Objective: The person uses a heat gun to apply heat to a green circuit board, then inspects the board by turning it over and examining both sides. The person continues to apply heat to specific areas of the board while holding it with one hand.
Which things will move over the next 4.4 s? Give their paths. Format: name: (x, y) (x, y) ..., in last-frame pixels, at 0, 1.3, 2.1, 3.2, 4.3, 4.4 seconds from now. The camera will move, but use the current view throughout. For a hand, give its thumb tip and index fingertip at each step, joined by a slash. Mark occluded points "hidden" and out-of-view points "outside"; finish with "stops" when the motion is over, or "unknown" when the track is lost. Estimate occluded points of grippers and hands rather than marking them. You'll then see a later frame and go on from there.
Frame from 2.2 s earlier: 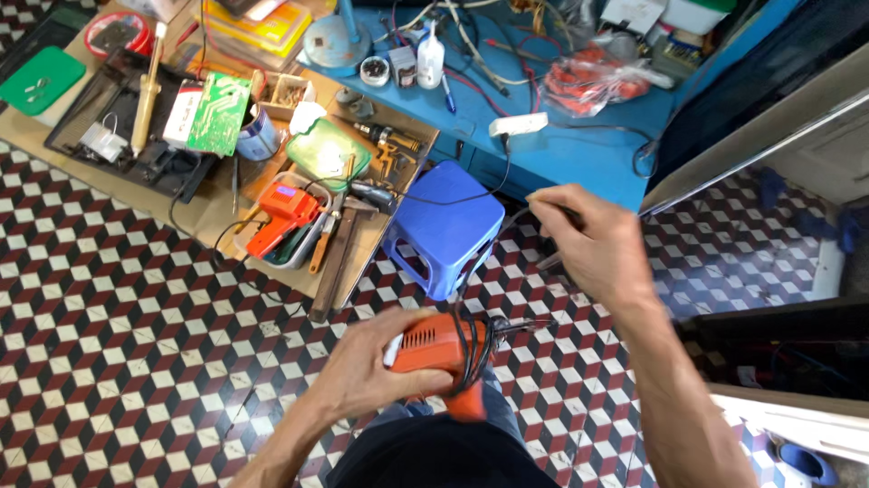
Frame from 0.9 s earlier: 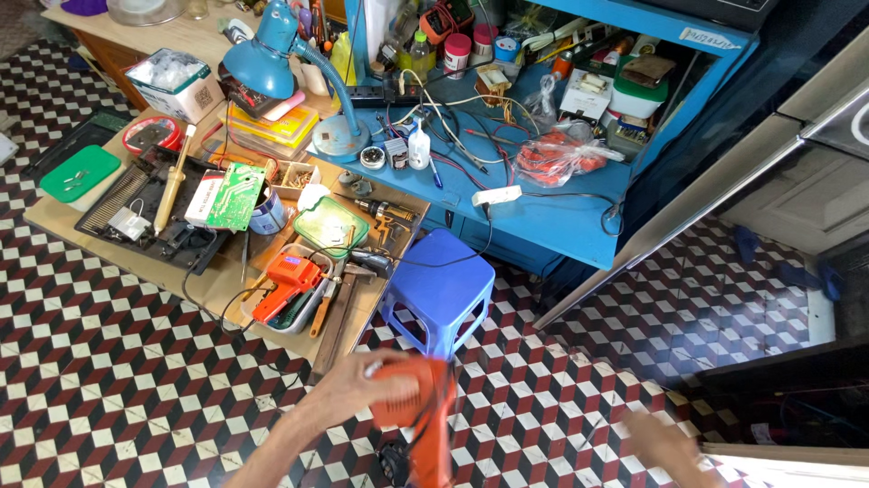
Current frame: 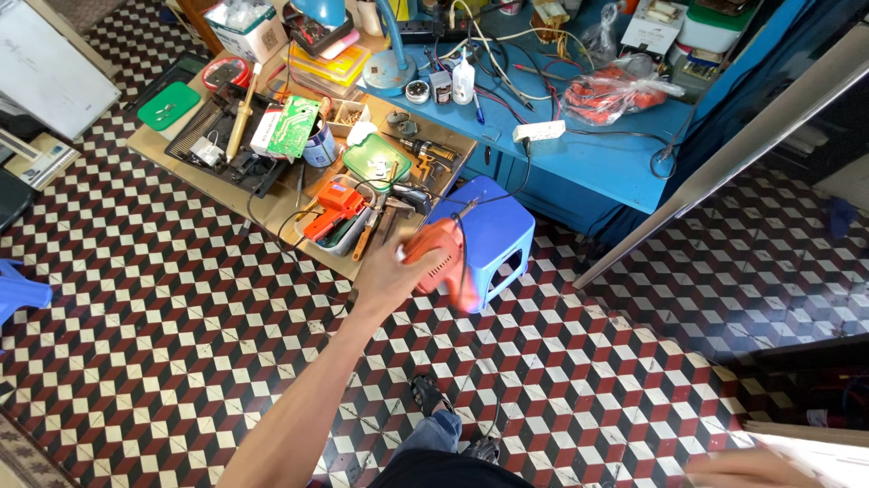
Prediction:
orange soldering gun: (440, 258) (404, 177) (388, 175) (370, 173) stops
white power strip: (539, 131) (539, 131) (539, 131) (541, 159) (528, 183) (526, 186)
black plug with cord: hidden hidden (602, 221) (535, 204) (526, 207) (523, 207)
left hand: (440, 262)/(418, 243) (397, 139)/(399, 157) (393, 121)/(383, 130) (554, 116)/(547, 125) (546, 121)/(541, 129) (543, 124)/(539, 131)
right hand: (714, 419)/(710, 426) (654, 268)/(651, 268) (613, 160)/(613, 163) (557, 142)/(558, 146) (545, 146)/(552, 153) (543, 148)/(549, 155)

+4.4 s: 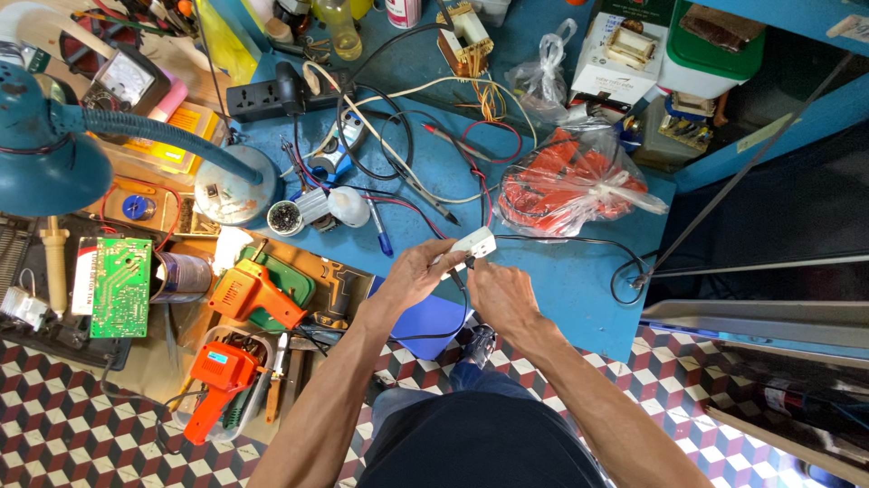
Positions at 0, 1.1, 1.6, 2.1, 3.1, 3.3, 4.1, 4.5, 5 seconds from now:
orange soldering gun: (248, 293) (248, 293) (248, 293) (248, 293) (229, 293) (227, 338) (136, 396) (126, 351) (126, 361)
green circuit board: (121, 287) (121, 287) (121, 287) (121, 287) (121, 287) (121, 287) (121, 287) (53, 281) outside
white power strip: (467, 249) (448, 268) (134, 217) stops
black plug with cord: (470, 263) (482, 270) (329, 272) stops
crumpled white tissue: hidden hidden (166, 475) (78, 449) outside outside (18, 251) stops
left hand: (463, 256)/(461, 247) (428, 261)/(421, 243) (163, 470)/(181, 445) outside outside outside/(2, 307) (80, 256)/(100, 238) (109, 265)/(134, 259) (44, 282)/(61, 275)
right hand: (471, 274)/(482, 276) (473, 282)/(486, 274) (260, 381)/(266, 350) (171, 283)/(189, 257) (180, 318)/(178, 281) (163, 365)/(164, 323) (47, 361)/(87, 355) (34, 320)/(63, 317) (34, 333)/(56, 325)

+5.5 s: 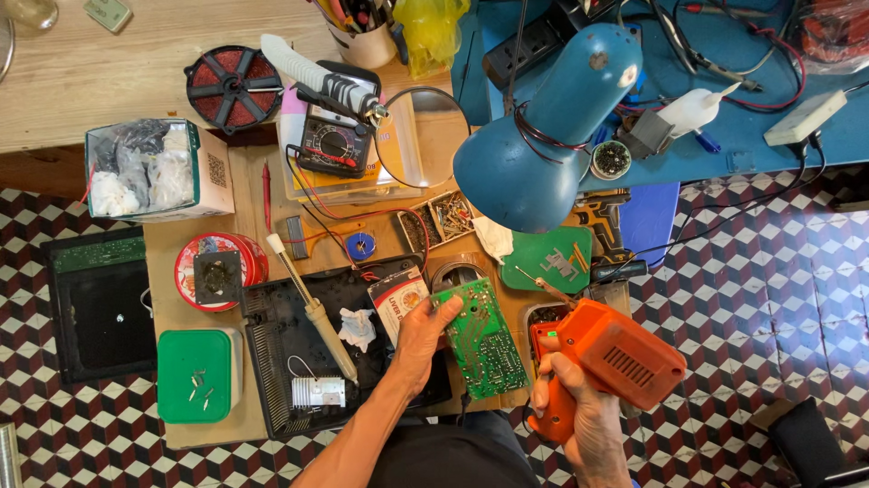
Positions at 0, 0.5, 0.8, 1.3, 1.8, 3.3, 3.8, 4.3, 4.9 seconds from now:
green circuit board: (481, 339) (447, 312) (457, 286) (456, 290) (453, 290) (442, 302) (440, 302) (441, 303) (432, 300)
left hand: (456, 299)/(463, 294) (466, 238)/(476, 257) (481, 221)/(480, 229) (473, 233)/(462, 235) (478, 241)/(464, 247) (473, 236)/(472, 253) (471, 239)/(468, 249) (471, 235)/(463, 257) (451, 234)/(447, 259)
right hand: (562, 357)/(554, 340) (601, 350)/(624, 329) (580, 378)/(581, 361) (568, 362)/(566, 348) (564, 371)/(569, 353) (614, 371)/(587, 351) (604, 371)/(581, 351) (578, 372)/(569, 355) (565, 350)/(567, 339)

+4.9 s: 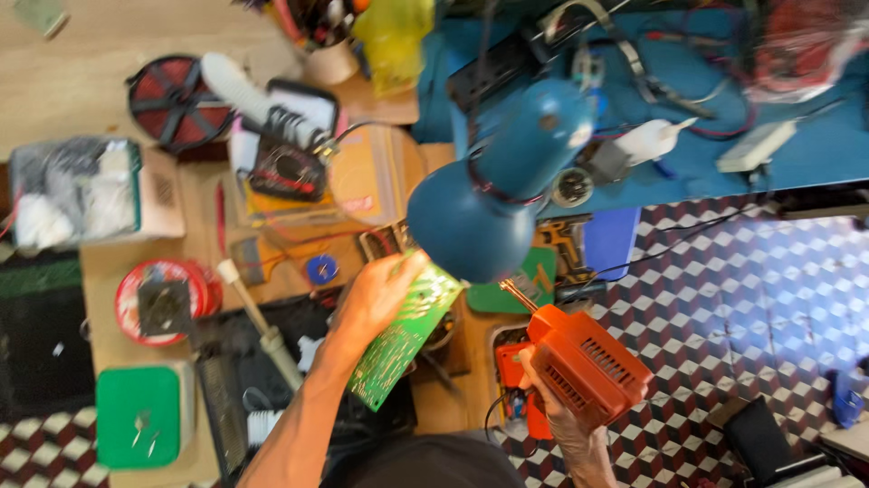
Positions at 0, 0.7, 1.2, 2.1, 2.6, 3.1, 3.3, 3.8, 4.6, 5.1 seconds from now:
orange soldering gun: (585, 363) (645, 250) (641, 250) (641, 249) (640, 249) (638, 249) (645, 251) (668, 268) (634, 214) (633, 220)
green circuit board: (405, 329) (421, 340) (427, 342) (425, 339) (427, 342) (427, 340) (427, 338) (431, 338) (425, 335) (424, 333)
left hand: (425, 255)/(421, 279) (430, 290)/(441, 274) (419, 289)/(434, 285) (420, 289)/(436, 288) (419, 287)/(438, 287) (417, 287)/(436, 283) (410, 284)/(433, 281) (417, 293)/(436, 285) (410, 295)/(428, 292) (409, 292)/(427, 290)
right hand: (544, 370)/(545, 358) (600, 244)/(597, 253) (595, 245)/(597, 249) (593, 242)/(591, 250) (589, 243)/(588, 249) (589, 242)/(586, 249) (594, 246)/(595, 248) (610, 258)/(615, 255) (590, 216)/(591, 229) (591, 219)/(597, 220)

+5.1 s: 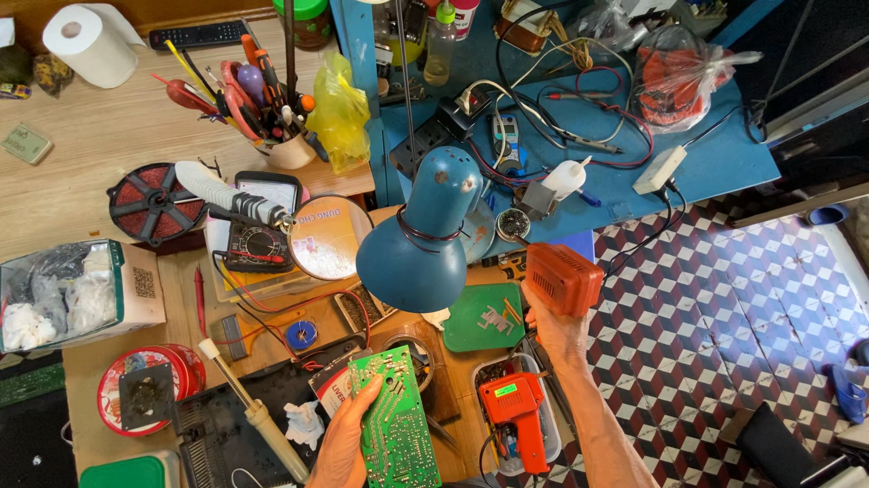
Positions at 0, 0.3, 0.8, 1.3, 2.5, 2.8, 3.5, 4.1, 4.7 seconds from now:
orange soldering gun: (562, 281) (607, 352) (592, 430) (578, 442) (563, 434) (560, 433) (559, 430) (575, 439) (518, 409)
green circuit board: (394, 420) (379, 416) (392, 428) (400, 436) (411, 436) (412, 436) (411, 436) (410, 431) (417, 377)
left hand: (373, 381)/(392, 376) (367, 373)/(385, 368) (388, 368)/(408, 378) (388, 368)/(414, 381) (402, 367)/(421, 383) (402, 367)/(421, 381) (402, 367)/(421, 381) (401, 364)/(418, 378) (398, 367)/(395, 346)
right hand: (527, 286)/(533, 285) (551, 347)/(563, 328) (537, 442)/(526, 427) (529, 459)/(530, 442) (514, 454)/(518, 440) (510, 451)/(514, 432) (511, 448)/(515, 430) (511, 460)/(512, 440) (469, 417)/(467, 399)

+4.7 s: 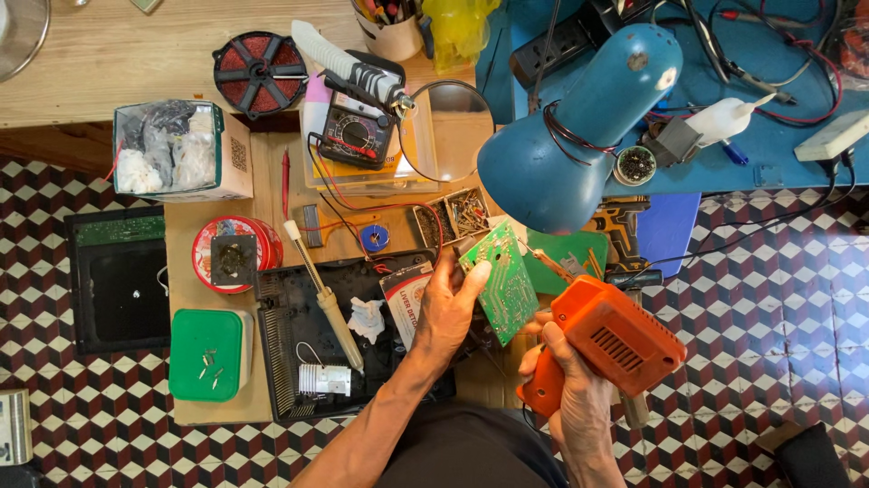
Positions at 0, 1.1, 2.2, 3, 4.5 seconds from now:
orange soldering gun: (608, 339) (605, 331) (705, 239) (708, 235) (591, 366)
green circuit board: (500, 282) (492, 263) (471, 289) (481, 287) (476, 323)
left hand: (485, 267)/(482, 247) (491, 273)/(480, 259) (450, 270)/(445, 258) (459, 271)/(455, 255) (460, 273)/(477, 269)
right hand: (552, 333)/(549, 316) (555, 331)/(543, 324) (652, 229)/(685, 214) (652, 222)/(688, 210) (538, 374)/(546, 344)

